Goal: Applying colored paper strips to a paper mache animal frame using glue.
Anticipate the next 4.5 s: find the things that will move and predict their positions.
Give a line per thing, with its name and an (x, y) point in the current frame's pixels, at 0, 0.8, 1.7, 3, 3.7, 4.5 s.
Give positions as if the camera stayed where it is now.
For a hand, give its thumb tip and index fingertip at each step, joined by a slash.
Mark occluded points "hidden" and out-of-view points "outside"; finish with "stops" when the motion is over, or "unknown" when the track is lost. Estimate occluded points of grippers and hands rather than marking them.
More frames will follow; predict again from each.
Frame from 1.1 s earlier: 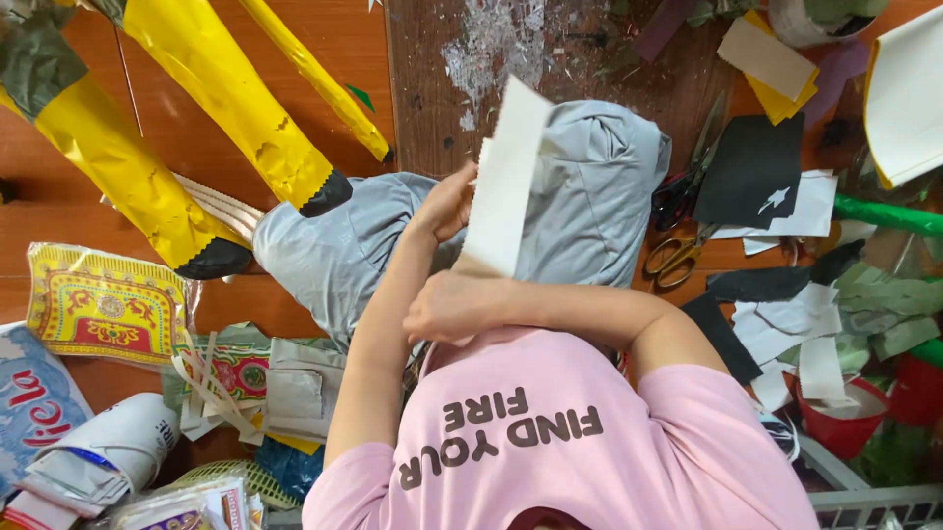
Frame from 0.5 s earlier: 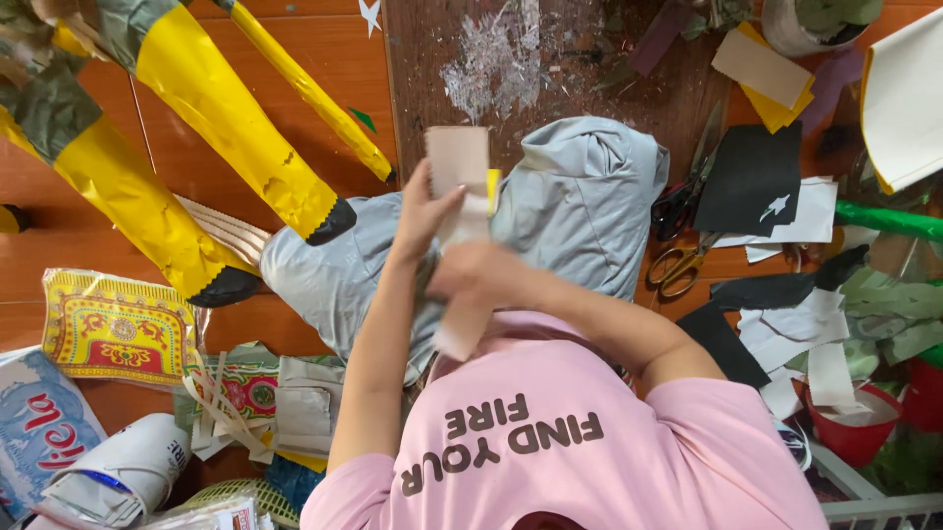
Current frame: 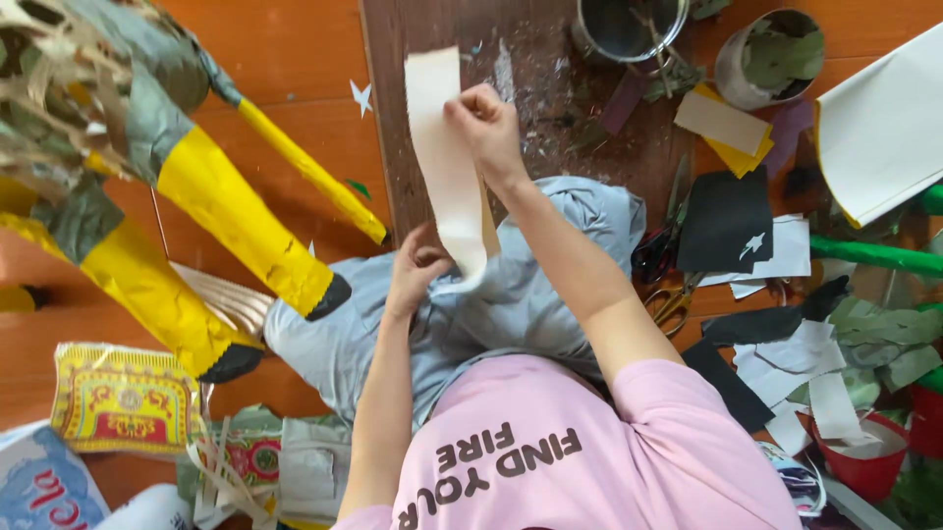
serrated paper strip, white with yellow reverse: (451, 169) (519, 108) (459, 142) (455, 163) (480, 195) (478, 198)
plain white paper strip: (448, 162) (524, 100) (517, 79) stops
wooden-handled glue brush: hidden (644, 24) (605, 62) (477, 252) (483, 151) (513, 132)
left hand: (448, 263)/(431, 225) (473, 194)/(466, 193) (455, 224)/(447, 216) (449, 210)/(464, 206) (473, 259)/(490, 257) (473, 261)/(486, 256)
right hand: (446, 111)/(449, 120) (655, 84)/(652, 60) (612, 108)/(597, 116) (527, 288)/(518, 272) (511, 190)/(501, 170) (521, 159)/(518, 137)

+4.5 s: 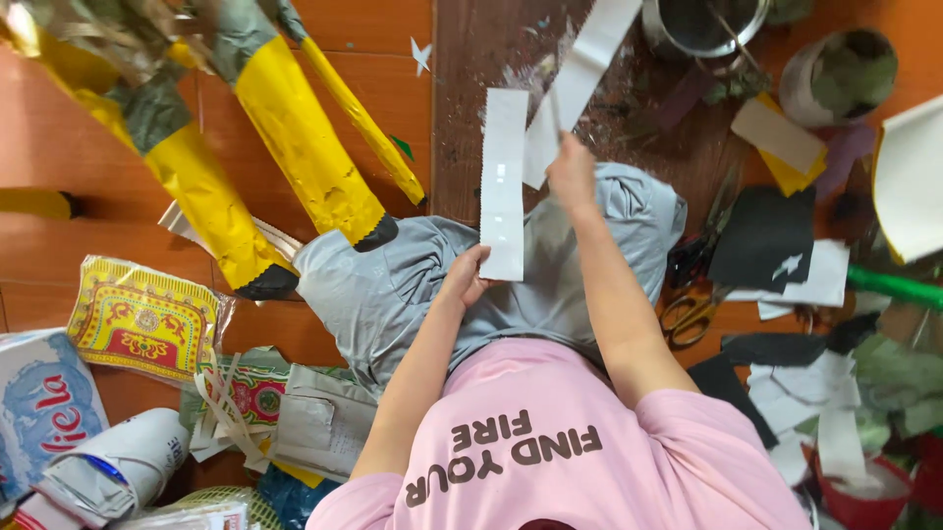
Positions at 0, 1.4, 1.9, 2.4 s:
serrated paper strip, white with yellow reverse: (504, 184) (345, 234) (220, 49) (199, 48)
wooden-handled glue brush: (557, 121) (660, 65) stops
left hand: (487, 247)/(501, 245) (331, 234)/(352, 207) (134, 96)/(138, 84) (93, 67)/(104, 85)
right hand: (557, 152)/(558, 128) (388, 303)/(380, 299) outside outside

